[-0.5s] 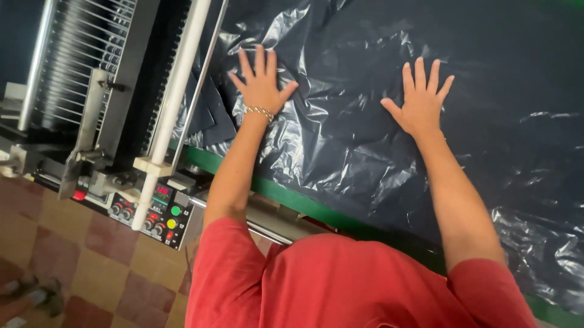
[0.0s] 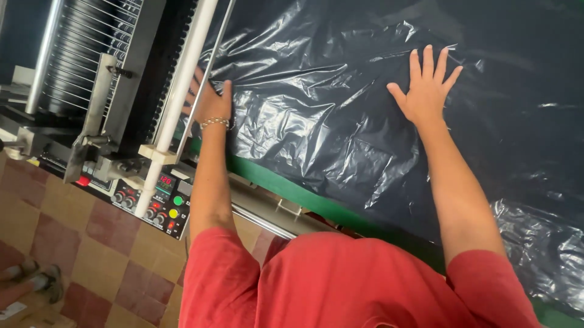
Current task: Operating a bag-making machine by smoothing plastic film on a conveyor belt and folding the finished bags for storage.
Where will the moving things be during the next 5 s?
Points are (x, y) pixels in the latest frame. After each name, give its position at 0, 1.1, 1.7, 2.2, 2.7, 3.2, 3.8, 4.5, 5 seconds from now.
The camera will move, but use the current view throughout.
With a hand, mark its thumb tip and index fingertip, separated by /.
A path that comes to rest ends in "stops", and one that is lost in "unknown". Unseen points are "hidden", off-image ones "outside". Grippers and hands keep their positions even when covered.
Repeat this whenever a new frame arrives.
black plastic bag film: (401, 114) (412, 110) (438, 121) (438, 130) (430, 129) (420, 148) (427, 145) (449, 177) (460, 161)
left hand: (228, 82)/(193, 68) outside (296, 100)/(284, 66) (245, 113)/(207, 91) (281, 135)/(259, 94) (291, 176)/(294, 122) (295, 188)/(301, 146) (274, 167)/(264, 143) (386, 81)/(368, 42)
right hand: (387, 83)/(414, 51) (438, 62)/(464, 41) (581, 218)/outside (527, 280)/outside (509, 284)/(562, 274) outside outside outside outside/(472, 325)

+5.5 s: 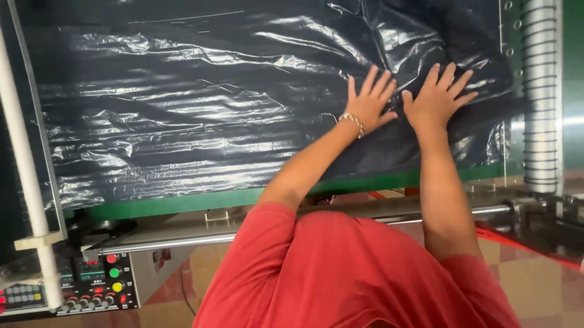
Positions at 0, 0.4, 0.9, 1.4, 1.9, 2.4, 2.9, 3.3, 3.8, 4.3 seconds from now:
black plastic bag film: (278, 91) (274, 87) (280, 84) (256, 103) (256, 103) (271, 101) (286, 97) (284, 103) (288, 112) (291, 97)
left hand: (396, 117)/(394, 82) (385, 149)/(383, 109) (369, 165)/(372, 138) (118, 157)/(122, 139) (77, 104)/(79, 90) (203, 84)/(170, 64) (216, 92)/(188, 67) (281, 191)/(270, 164) (280, 180)/(261, 159) (329, 198)/(307, 173)
right hand: (402, 96)/(429, 67) (360, 48)/(372, 17) (363, 42)/(385, 5) (305, 164)/(300, 119) (269, 203)/(257, 166) (313, 101)/(324, 67) (382, 96)/(410, 68) (366, 130)/(380, 98) (348, 186)/(346, 161) (406, 147)/(426, 123)

